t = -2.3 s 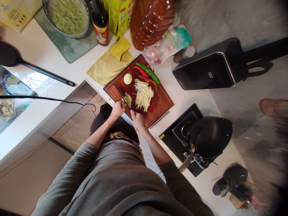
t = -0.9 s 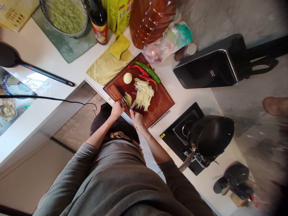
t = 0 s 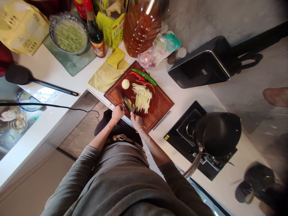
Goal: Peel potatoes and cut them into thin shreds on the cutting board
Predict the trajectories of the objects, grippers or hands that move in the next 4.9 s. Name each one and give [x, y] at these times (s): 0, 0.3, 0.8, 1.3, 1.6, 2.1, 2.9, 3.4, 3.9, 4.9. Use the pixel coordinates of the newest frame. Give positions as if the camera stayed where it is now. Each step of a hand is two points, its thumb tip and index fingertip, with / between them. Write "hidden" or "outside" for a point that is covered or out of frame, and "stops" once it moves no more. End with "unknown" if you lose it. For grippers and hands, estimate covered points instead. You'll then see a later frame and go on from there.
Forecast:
black kitchen cleaver: [123, 100] [125, 102] [122, 111] [120, 106] [121, 108] [132, 118] [140, 115] [142, 108] [149, 109] [151, 110]
left hand: [123, 108]/[124, 109] [118, 100]/[117, 103] [125, 107]/[124, 104] [129, 104]/[128, 97] [131, 103]/[128, 96] [129, 95]/[130, 94] [135, 103]/[137, 99] [128, 109]/[131, 109] [132, 106]/[135, 103] [134, 107]/[134, 110]
right hand: [131, 112]/[129, 119] [133, 114]/[134, 118] [130, 116]/[134, 116] [126, 115]/[130, 115] [124, 117]/[128, 117] [139, 131]/[141, 130] [142, 130]/[145, 131] [144, 122]/[147, 124] [149, 124]/[147, 127] [151, 125]/[148, 128]

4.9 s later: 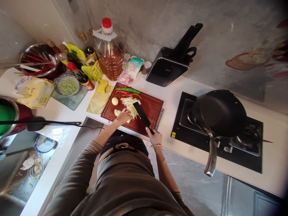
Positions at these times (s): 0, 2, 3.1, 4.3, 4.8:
black kitchen cleaver: [142, 115] hidden [131, 119] stops
left hand: [129, 118]/[130, 120] [121, 113]/[118, 112] stops

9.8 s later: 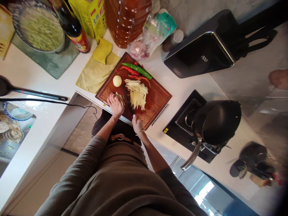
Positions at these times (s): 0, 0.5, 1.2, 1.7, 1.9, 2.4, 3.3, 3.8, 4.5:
black kitchen cleaver: [128, 103] [126, 104] [129, 102] [126, 106] [124, 105] [127, 104] [126, 104] [125, 103] [122, 98]
right hand: [133, 114]/[130, 119] [133, 118]/[130, 122] [135, 115]/[131, 122] [132, 117]/[131, 122] [132, 117]/[130, 121] [134, 117]/[132, 121] [133, 116]/[132, 121] [133, 116]/[132, 121] [129, 110]/[132, 116]

